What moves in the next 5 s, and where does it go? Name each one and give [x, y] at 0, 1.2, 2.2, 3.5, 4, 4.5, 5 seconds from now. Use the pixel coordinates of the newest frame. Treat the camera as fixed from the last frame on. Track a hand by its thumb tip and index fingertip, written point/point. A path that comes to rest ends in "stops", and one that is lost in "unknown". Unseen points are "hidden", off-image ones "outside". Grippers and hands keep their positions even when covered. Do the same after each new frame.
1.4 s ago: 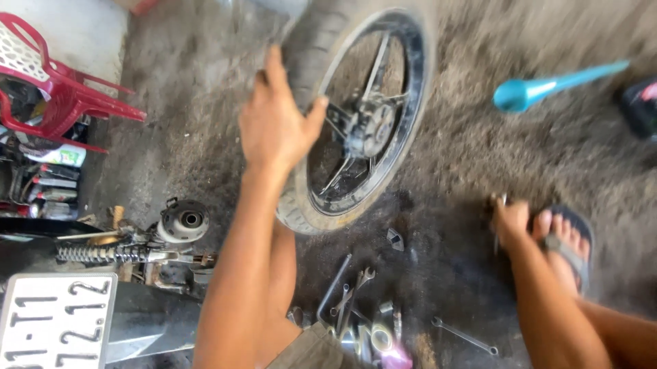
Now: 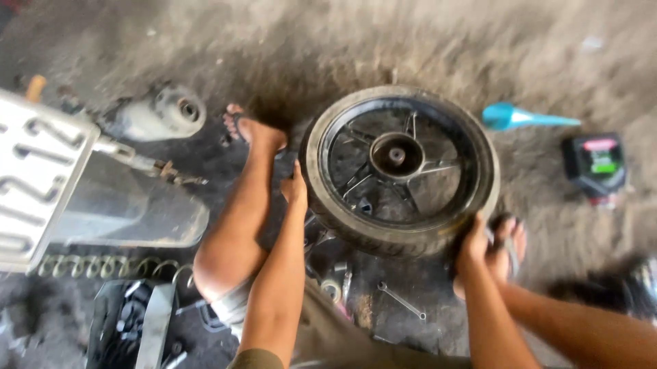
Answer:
five-spoke motorcycle wheel with tire: [397, 166] [395, 142] [398, 164] [400, 158] [413, 156] [403, 154] [391, 156]
small bent metal tool: [489, 235] [475, 172] [423, 218] [431, 201] [428, 199] [449, 191] [436, 187]
left hand: [297, 163]/[289, 180] [323, 167]/[316, 180] [330, 193]/[311, 204] [390, 168]/[389, 160] [408, 200]/[406, 180] [406, 234]/[402, 194] [375, 246]/[392, 213]
right hand: [475, 213]/[494, 222] [466, 175]/[489, 172] [420, 224]/[432, 234] [432, 207]/[435, 213] [430, 201]/[430, 210] [449, 195]/[447, 204] [439, 193]/[438, 200]

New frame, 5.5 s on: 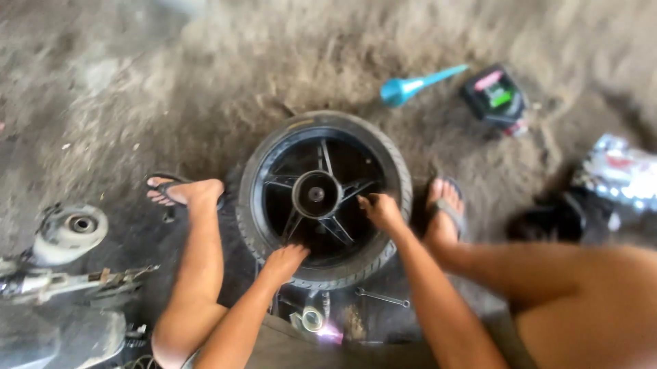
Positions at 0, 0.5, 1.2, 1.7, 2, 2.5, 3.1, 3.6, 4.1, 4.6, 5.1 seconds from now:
five-spoke motorcycle wheel with tire: [321, 197] [325, 209] [324, 210] [326, 210] [328, 210] [328, 210] [328, 209] [327, 205] stops
small bent metal tool: [364, 202] [369, 188] [367, 185] [368, 184] [369, 183] [371, 185] [371, 184] [372, 180] [372, 177] [374, 182] [369, 179]
left hand: [299, 259]/[304, 252] [338, 261]/[334, 251] [354, 276]/[352, 262] [356, 276]/[354, 261] stops
right hand: [359, 201]/[365, 210] [369, 203]/[368, 194] [367, 197]/[366, 191] [369, 197]/[367, 191] [369, 197]/[369, 191] [369, 198]/[374, 194] [370, 197]/[376, 193] unknown

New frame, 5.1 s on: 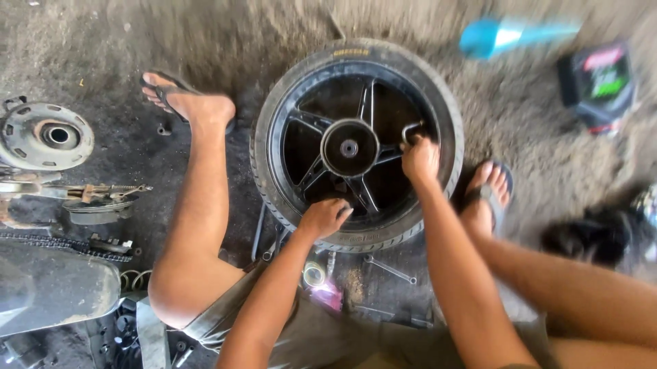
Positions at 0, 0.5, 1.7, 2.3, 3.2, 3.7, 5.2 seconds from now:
small bent metal tool: [408, 131] [411, 134] [407, 135] [409, 130] [409, 132] [410, 130] [420, 140]
left hand: [351, 212]/[349, 208] [352, 219]/[343, 219] [353, 223]/[344, 222] stops
right hand: [402, 147]/[412, 143] [403, 146]/[410, 145] [398, 147]/[407, 145] [402, 144]/[409, 142] [403, 145]/[411, 142] [401, 144]/[411, 140] [419, 153]/[427, 150]

